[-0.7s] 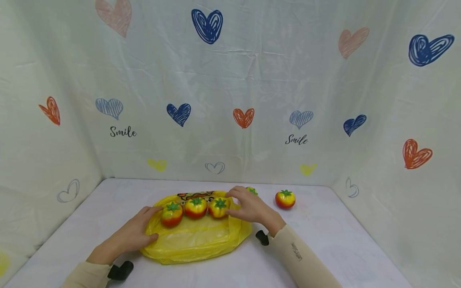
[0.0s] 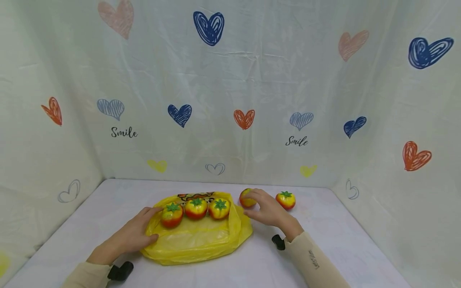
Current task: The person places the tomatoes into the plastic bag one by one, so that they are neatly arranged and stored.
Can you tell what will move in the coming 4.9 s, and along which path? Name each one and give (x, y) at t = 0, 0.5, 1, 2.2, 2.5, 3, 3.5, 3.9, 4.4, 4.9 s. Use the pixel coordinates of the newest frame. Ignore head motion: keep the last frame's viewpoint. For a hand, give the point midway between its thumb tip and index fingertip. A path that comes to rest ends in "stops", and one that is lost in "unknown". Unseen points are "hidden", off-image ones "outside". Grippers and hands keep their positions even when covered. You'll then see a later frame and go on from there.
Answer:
red and yellow tomato: (286, 200) (286, 200) hidden (285, 201) (285, 201) (285, 201) (285, 200) (283, 200) (277, 196) (270, 195)
right hand: (242, 207) (254, 204) (263, 200) (279, 199) (280, 199) (281, 200) (280, 200) (278, 198) (272, 196) (265, 195)

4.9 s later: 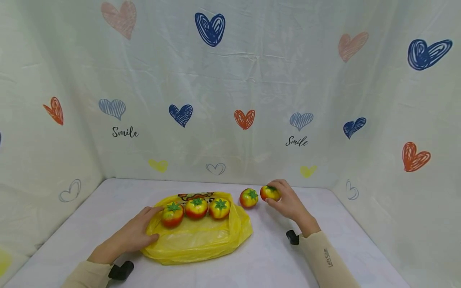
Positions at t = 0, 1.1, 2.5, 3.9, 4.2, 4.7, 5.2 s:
red and yellow tomato: (270, 194) (251, 199) (216, 210) (188, 227) stops
right hand: (265, 195) (246, 202) (208, 215) (180, 231) stops

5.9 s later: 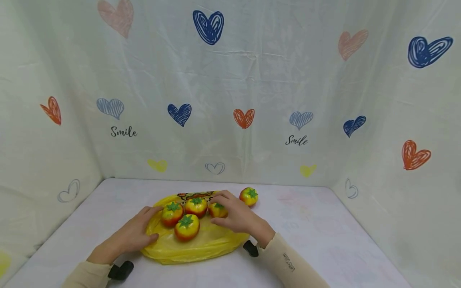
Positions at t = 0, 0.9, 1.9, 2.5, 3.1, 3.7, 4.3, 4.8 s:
red and yellow tomato: (249, 197) (249, 197) (248, 197) (248, 197) (249, 197) (248, 194) (240, 192) (228, 200)
right hand: (208, 214) (237, 196) (242, 198) (243, 198) (243, 198) (242, 196) (233, 195) (220, 204)

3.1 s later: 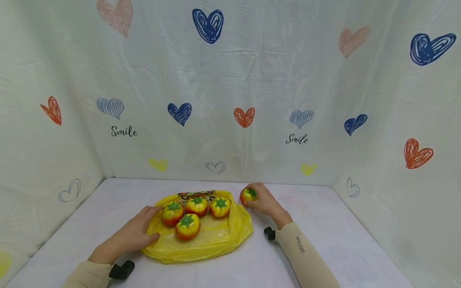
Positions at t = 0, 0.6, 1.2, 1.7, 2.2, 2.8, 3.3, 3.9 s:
red and yellow tomato: (249, 196) (249, 193) (241, 191) (228, 200) (219, 212) (215, 221) (214, 225) (213, 226)
right hand: (243, 198) (242, 195) (234, 194) (221, 203) (212, 216) (207, 225) (206, 227) (206, 229)

